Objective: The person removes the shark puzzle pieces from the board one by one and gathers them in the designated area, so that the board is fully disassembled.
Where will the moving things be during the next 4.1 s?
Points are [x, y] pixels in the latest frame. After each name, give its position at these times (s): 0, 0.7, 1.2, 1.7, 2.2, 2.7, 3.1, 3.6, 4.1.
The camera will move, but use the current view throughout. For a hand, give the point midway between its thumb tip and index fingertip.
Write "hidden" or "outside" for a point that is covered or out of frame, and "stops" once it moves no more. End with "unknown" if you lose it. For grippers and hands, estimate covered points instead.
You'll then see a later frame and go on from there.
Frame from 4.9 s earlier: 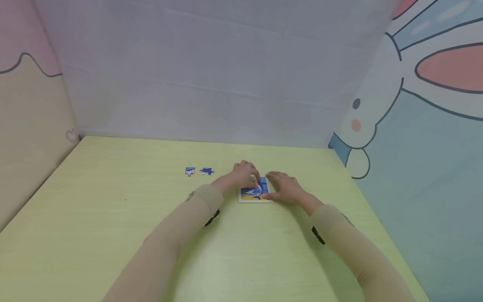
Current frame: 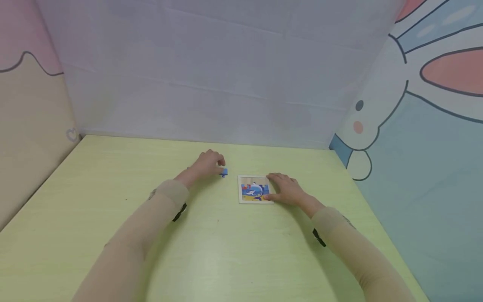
blue and red puzzle piece: [246, 189] [246, 189] [247, 189] [247, 189] [247, 185] [247, 185] [247, 182] [241, 180] [224, 179]
left hand: [222, 169] [238, 181] [244, 190] [244, 191] [245, 188] [244, 184] [244, 181] [236, 179] [220, 178]

